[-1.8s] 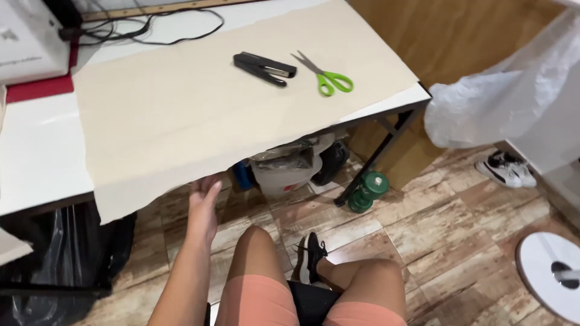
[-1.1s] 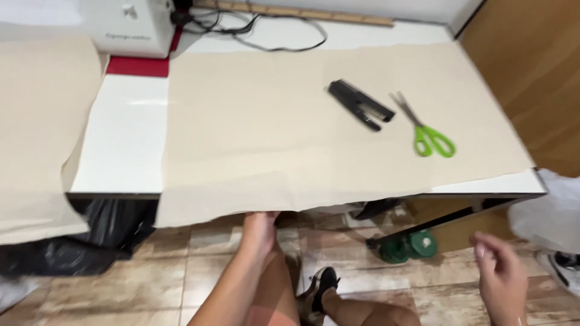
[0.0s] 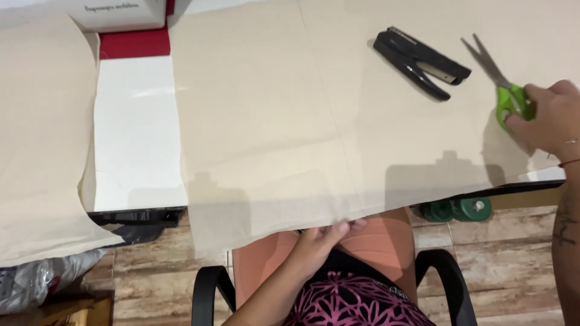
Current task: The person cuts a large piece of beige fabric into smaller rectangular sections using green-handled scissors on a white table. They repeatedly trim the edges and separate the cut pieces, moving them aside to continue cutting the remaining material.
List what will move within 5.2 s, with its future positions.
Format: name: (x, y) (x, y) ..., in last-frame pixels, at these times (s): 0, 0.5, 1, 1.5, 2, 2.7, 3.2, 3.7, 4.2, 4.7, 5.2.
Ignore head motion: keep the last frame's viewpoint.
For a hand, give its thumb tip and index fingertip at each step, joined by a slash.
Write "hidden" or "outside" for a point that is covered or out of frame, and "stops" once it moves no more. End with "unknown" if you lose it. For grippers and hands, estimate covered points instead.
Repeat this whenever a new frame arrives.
green-handled scissors: (504, 89) (513, 231) (392, 254) (380, 254) (379, 257) (377, 244) (371, 223) (370, 224) (371, 223) (365, 199) (366, 202)
large beige fabric sheet: (372, 113) (360, 120) (370, 119) (361, 124) (355, 125) (356, 122) (360, 115) (359, 114) (363, 108) (372, 108) (368, 108)
left hand: (346, 225)/(363, 224) (357, 217)/(361, 219) (362, 221)/(365, 217) (358, 222)/(364, 222) (359, 222)/(364, 222) (361, 223)/(366, 226) (359, 224)/(362, 221) (362, 231)/(367, 220) (278, 172)/(265, 120) (267, 180)/(256, 128) (268, 182)/(255, 129)
right hand: (504, 111)/(526, 110) (506, 303)/(473, 282) (404, 287)/(373, 257) (381, 284)/(362, 251) (377, 285)/(364, 256) (373, 273)/(362, 242) (366, 248)/(356, 235) (365, 252)/(356, 229) (369, 249)/(355, 228) (359, 223)/(350, 203) (361, 226)/(349, 204)

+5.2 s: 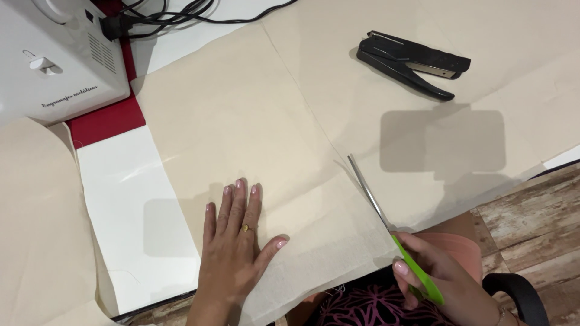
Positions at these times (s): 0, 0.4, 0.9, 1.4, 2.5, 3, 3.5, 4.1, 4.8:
green-handled scissors: (391, 232) (392, 236) (380, 210) (380, 215) (364, 189) (354, 167) (355, 174) (340, 151) (341, 156)
large beige fabric sheet: (372, 140) (370, 138) (367, 136) (364, 135) (369, 134) (370, 129) stops
left hand: (285, 239)/(256, 187) (285, 240)/(257, 188) (289, 242)/(258, 189) (291, 245)/(256, 191) (292, 247)/(255, 194) (294, 251)/(257, 195) (295, 252)/(256, 196) (294, 252)/(254, 197) (302, 149)/(272, 105)
right hand: (393, 264)/(373, 236) (397, 269)/(382, 237) (384, 239)/(368, 222) (384, 244)/(368, 228) (367, 211)/(349, 202) (358, 185)/(346, 179) (357, 195)/(357, 201) (340, 166)/(340, 176) (341, 176)/(338, 181)

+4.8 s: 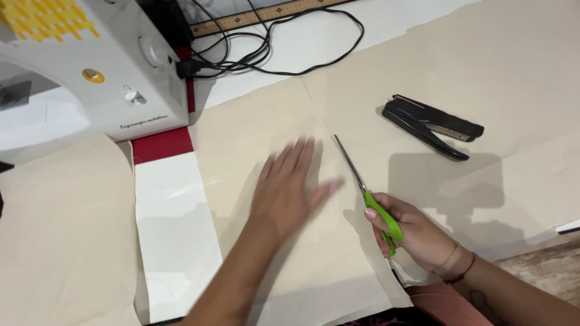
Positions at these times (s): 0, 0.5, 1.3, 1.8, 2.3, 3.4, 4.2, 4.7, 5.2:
green-handled scissors: (366, 194) (356, 177) (351, 170) (345, 157) (339, 145) (332, 120) (323, 129) (316, 113) (315, 111)
large beige fabric sheet: (394, 172) (388, 167) (386, 162) (380, 163) (377, 161) (378, 157) (365, 161) (364, 159) (362, 157)
left hand: (333, 183)/(308, 142) (308, 160)/(285, 127) (311, 161)/(286, 128) (311, 160)/(286, 129) (312, 160)/(285, 128) (316, 163)/(289, 126) (315, 176)/(286, 141) stops
right hand: (366, 212)/(361, 217) (355, 191)/(359, 204) (349, 182)/(346, 189) (343, 168)/(341, 175) (337, 155)/(333, 159) (334, 124)/(330, 132) (321, 140)/(312, 143) (316, 121)/(316, 131) (314, 119)/(314, 127)

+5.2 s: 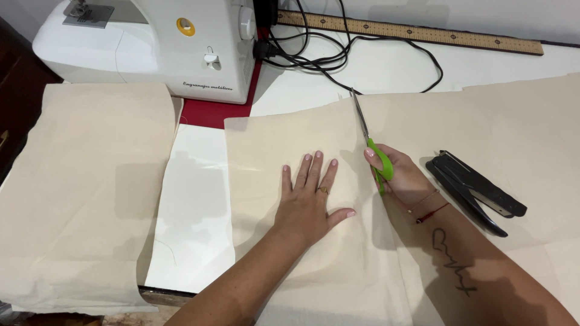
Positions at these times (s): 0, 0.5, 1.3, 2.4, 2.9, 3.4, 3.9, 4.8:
green-handled scissors: (369, 141) (367, 132) (351, 151) (459, 165) (522, 180) (530, 204) outside outside
large beige fabric sheet: (417, 210) (449, 217) (449, 217) (505, 228) (486, 225) (445, 220) (456, 238) (448, 236)
small beige fabric rectangle: hidden (300, 222) (272, 177) (98, 185) stops
black stapler: (475, 191) (475, 191) (475, 191) (455, 182) (514, 200) (515, 212) stops
left hand: (355, 210)/(335, 163) (349, 209)/(330, 162) (169, 270)/(155, 237) (399, 267)/(396, 229) (360, 265)/(348, 215) (359, 317)/(351, 283) outside outside
right hand: (368, 149)/(361, 155) (361, 144)/(360, 141) (330, 184)/(341, 147) (451, 200)/(471, 162) (499, 208)/(534, 176) (508, 241)/(525, 209) outside outside

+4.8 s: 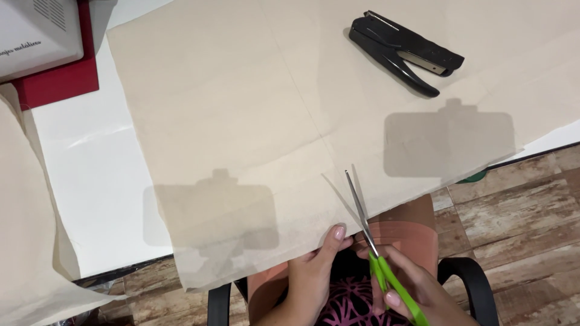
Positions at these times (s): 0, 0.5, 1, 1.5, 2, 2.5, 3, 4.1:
green-handled scissors: (374, 253) (373, 253) (377, 254) (375, 248) (364, 222) (364, 223) (364, 223) (360, 213)
large beige fabric sheet: (353, 113) (346, 117) (345, 117) (341, 115) (344, 109) (343, 109) (335, 105) (348, 105)
left hand: (339, 231)/(340, 223) (341, 231)/(342, 223) (342, 231)/(347, 226) (343, 231)/(349, 229) (342, 233)/(348, 238) (342, 233)/(348, 242) (341, 248)/(351, 226) (296, 152)/(278, 96)
right hand: (380, 289)/(356, 252) (377, 287)/(357, 253) (376, 290)/(362, 256) (375, 281)/(360, 252) (362, 253)/(353, 240) (362, 257)/(351, 230) (363, 255)/(352, 225) (359, 243)/(349, 220)

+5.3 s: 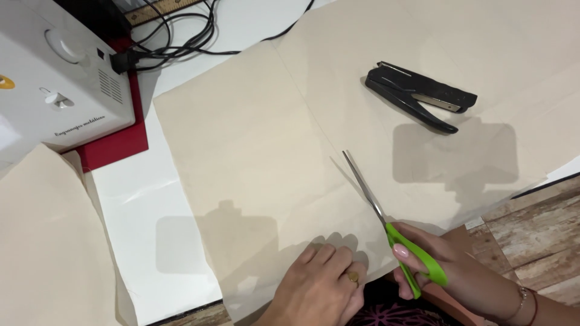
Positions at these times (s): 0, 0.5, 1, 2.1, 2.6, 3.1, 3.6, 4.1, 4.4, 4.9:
green-handled scissors: (387, 225) (382, 225) (384, 224) (381, 198) (383, 204) (365, 179) (367, 186) (350, 160) stops
large beige fabric sheet: (372, 140) (371, 141) (367, 137) (374, 136) (374, 139) (370, 132) (370, 131) (366, 129) stops
left hand: (357, 279)/(352, 274) (349, 276)/(347, 286) (372, 293)/(369, 266) (321, 180)/(288, 131) (319, 184)/(282, 132) (318, 188)/(281, 135) (318, 190)/(280, 136) stops
right hand: (393, 250)/(375, 227) (384, 250)/(368, 233) (385, 253)/(368, 240) (384, 216)/(371, 207) (384, 230)/(386, 242) (366, 197)/(368, 212) (368, 206)/(377, 220) (351, 175)/(358, 190) (349, 176)/(358, 191) (347, 173)/(348, 183)

